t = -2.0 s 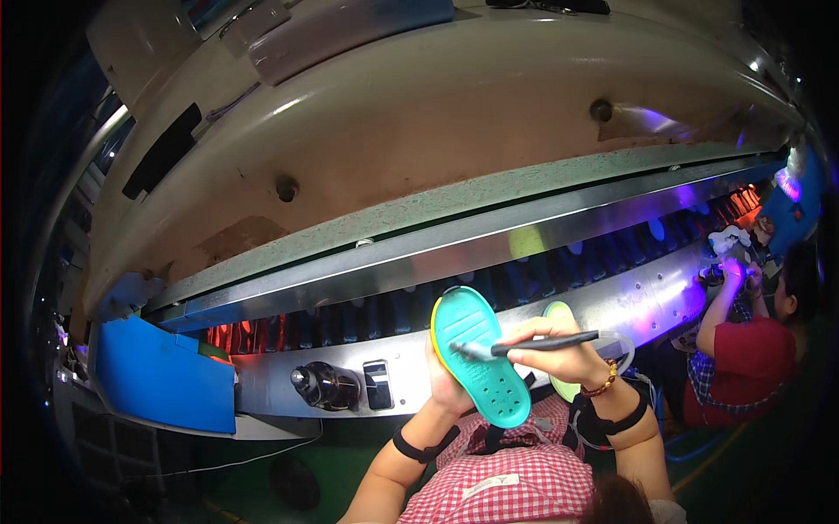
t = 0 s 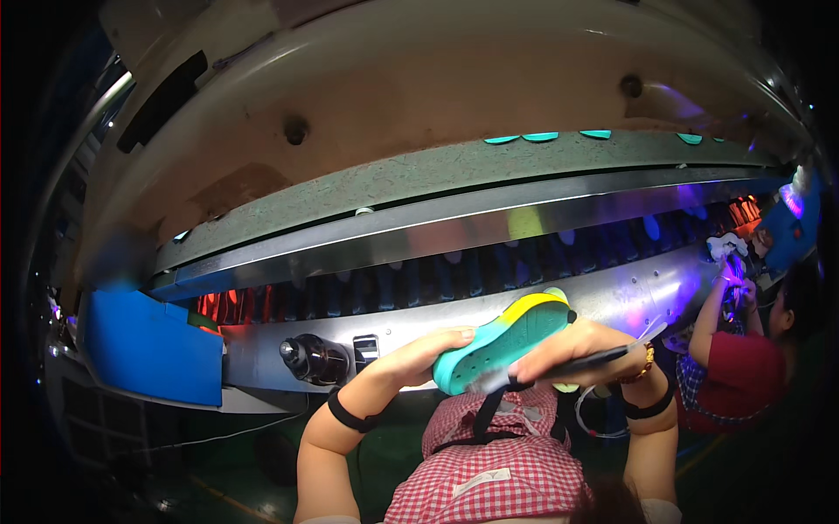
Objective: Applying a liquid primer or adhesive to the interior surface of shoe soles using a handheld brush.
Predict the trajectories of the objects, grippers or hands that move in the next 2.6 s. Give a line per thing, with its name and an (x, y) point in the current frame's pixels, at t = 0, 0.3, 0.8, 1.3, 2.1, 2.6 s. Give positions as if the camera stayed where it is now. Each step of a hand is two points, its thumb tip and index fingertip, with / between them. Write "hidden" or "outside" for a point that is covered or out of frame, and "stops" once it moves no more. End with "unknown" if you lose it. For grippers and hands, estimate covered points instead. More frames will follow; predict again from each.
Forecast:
turquoise shoe sole with yellow trim: (503, 343) (490, 337) (465, 342) (455, 342) (432, 302) (447, 278)
black-handled adhesive brush: (556, 368) (557, 347) (533, 342) (513, 364) (536, 360) (521, 376)
left hand: (471, 333)/(496, 341) (443, 334)/(474, 333) (402, 309)/(480, 299) (389, 318)/(469, 301) (372, 296)/(432, 264) (396, 309)/(448, 275)
right hand: (545, 389)/(527, 376) (545, 370)/(533, 357) (514, 358)/(507, 341) (499, 378)/(492, 361) (527, 371)/(517, 357) (505, 384)/(494, 367)

